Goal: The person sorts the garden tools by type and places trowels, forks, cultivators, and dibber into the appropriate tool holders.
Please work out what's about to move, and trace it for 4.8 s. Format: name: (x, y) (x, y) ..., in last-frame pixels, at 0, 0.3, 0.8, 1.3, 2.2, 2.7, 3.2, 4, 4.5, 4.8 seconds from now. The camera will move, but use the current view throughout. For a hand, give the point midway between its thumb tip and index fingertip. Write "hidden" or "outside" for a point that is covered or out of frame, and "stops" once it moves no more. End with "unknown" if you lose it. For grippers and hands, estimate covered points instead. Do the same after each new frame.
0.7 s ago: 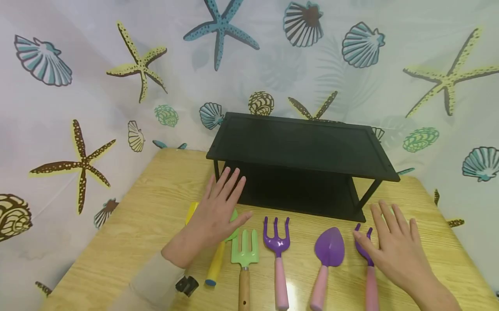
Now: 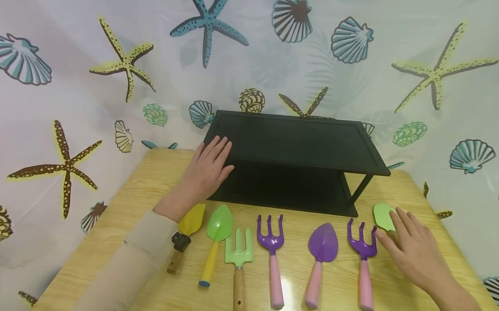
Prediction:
light green trowel with wooden handle: (390, 225) (390, 225) (392, 226) (394, 225) (397, 222) (401, 205) (407, 188) (399, 149) (368, 139) (358, 138)
right hand: (379, 218) (384, 223) (382, 232) (384, 235) (389, 231) (395, 216) (401, 199) (393, 162) (361, 150) (352, 148)

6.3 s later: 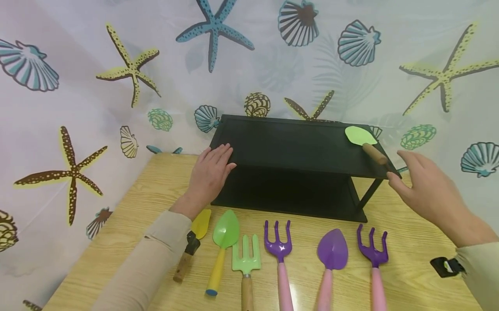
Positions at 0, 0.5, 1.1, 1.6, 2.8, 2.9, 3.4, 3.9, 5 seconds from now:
purple cultivator with bent prongs and pink handle: (375, 267) (375, 267) (375, 267) (375, 267) (378, 264) (379, 264) (383, 264) (387, 255) (352, 208)
right hand: (386, 161) (395, 182) (388, 225) (378, 255) (369, 276) (372, 276) (379, 274) (386, 264) (353, 218)

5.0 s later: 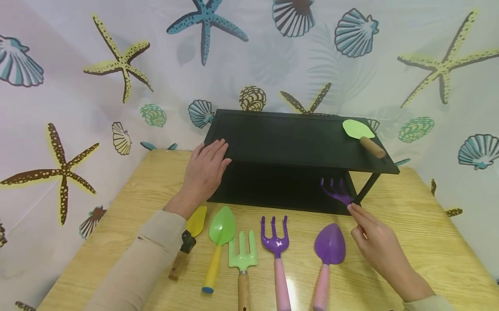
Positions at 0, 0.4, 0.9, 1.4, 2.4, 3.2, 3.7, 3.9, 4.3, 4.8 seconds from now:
purple cultivator with bent prongs and pink handle: (349, 203) (341, 192) (336, 185) stops
right hand: (350, 213) (340, 202) (333, 195) (330, 196) (334, 193) (343, 221) (336, 243) (333, 250) (315, 268) (320, 274)

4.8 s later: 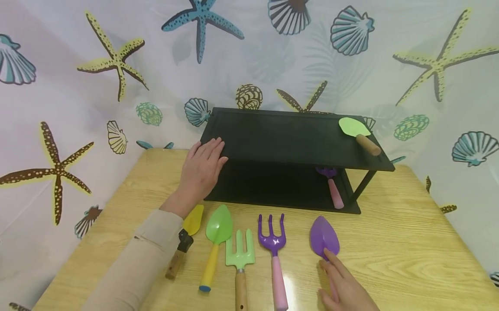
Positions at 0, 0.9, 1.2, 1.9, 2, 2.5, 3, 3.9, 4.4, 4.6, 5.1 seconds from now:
purple trowel with pink handle: (329, 256) (333, 253) (336, 248) (345, 228) (347, 225) (345, 213) (335, 191) (331, 148) (325, 139) (322, 136) (317, 133)
right hand: (317, 271) (334, 266) (337, 260) (347, 242) (348, 239) (348, 226) (340, 207) (330, 160) (321, 147) (318, 144) (311, 144)

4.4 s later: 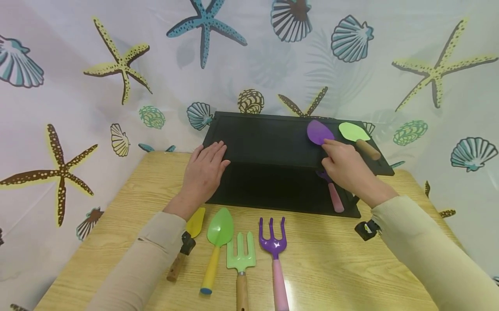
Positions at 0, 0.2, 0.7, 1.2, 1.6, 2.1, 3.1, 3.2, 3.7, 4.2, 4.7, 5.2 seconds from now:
purple trowel with pink handle: (326, 143) (323, 140) (318, 137) stops
right hand: (322, 151) (319, 148) (312, 148) (306, 142) (315, 134) (361, 130) (366, 160) stops

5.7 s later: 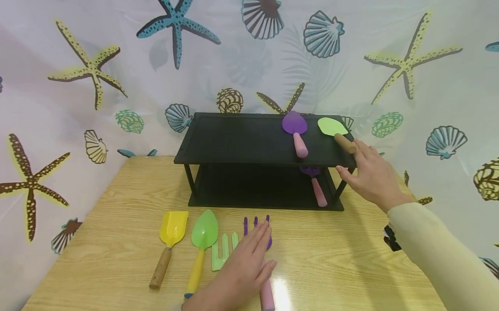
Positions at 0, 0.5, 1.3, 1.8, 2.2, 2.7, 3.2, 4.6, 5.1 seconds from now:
purple fork with pink handle: (264, 266) (264, 266) (261, 256) (266, 254) (266, 249) (265, 238) (265, 207) (275, 178) (277, 178)
left hand: (273, 238) (284, 268) (281, 276) (282, 273) (267, 263) (263, 250) (266, 218) (283, 188) (285, 188)

